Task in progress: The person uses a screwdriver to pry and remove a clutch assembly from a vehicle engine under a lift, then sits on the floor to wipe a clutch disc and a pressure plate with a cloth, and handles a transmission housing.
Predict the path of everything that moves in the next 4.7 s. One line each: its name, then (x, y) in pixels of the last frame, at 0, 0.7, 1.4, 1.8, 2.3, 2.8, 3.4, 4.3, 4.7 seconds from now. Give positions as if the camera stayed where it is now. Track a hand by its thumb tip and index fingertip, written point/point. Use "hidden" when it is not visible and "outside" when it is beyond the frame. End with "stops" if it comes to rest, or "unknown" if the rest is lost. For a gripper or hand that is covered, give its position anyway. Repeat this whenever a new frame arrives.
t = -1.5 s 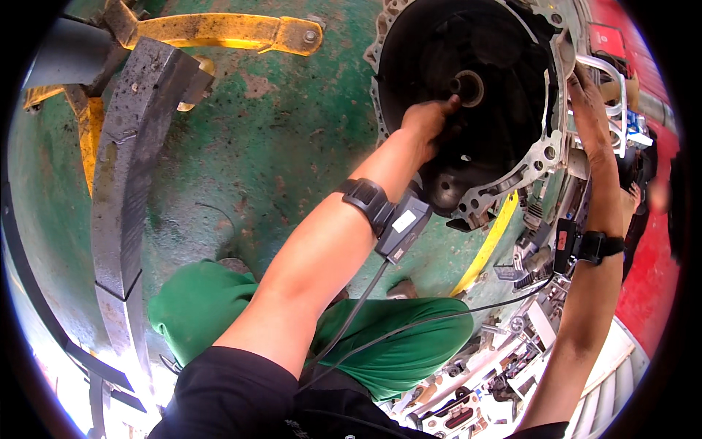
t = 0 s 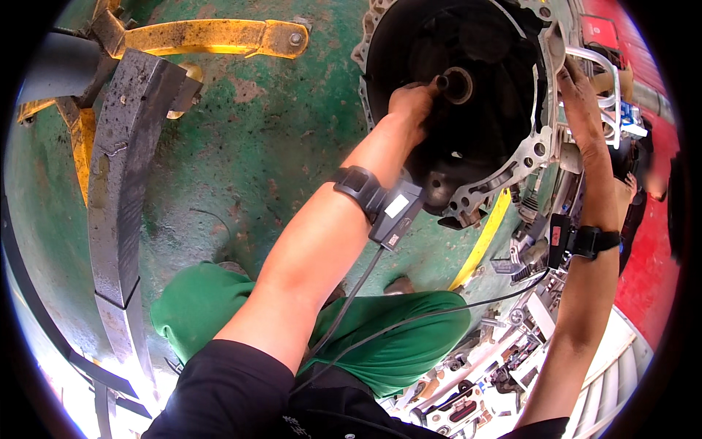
left hand: (439, 80)/(440, 87) (433, 82)/(439, 90) (449, 93)/(449, 106) (436, 90)/(438, 98) (438, 76)/(440, 86) (465, 100)/(468, 117) (457, 99)/(455, 104) (464, 111)/(438, 72) (464, 107)/(451, 69)

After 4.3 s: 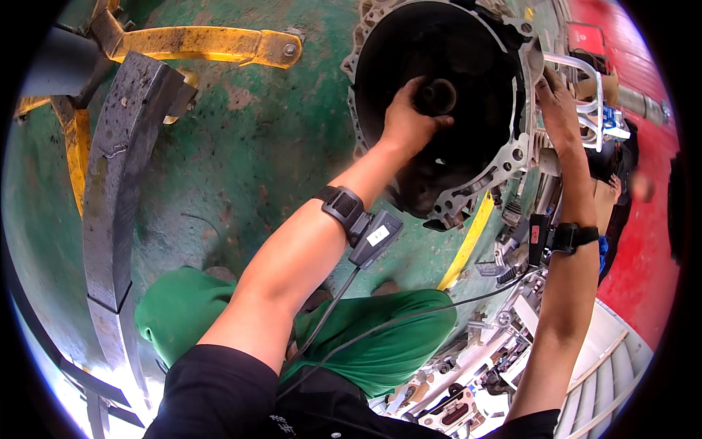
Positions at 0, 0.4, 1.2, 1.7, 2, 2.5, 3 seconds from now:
left hand: (448, 120)/(423, 82) (448, 116)/(436, 80) (450, 113)/(434, 85) (440, 103)/(437, 87) stops

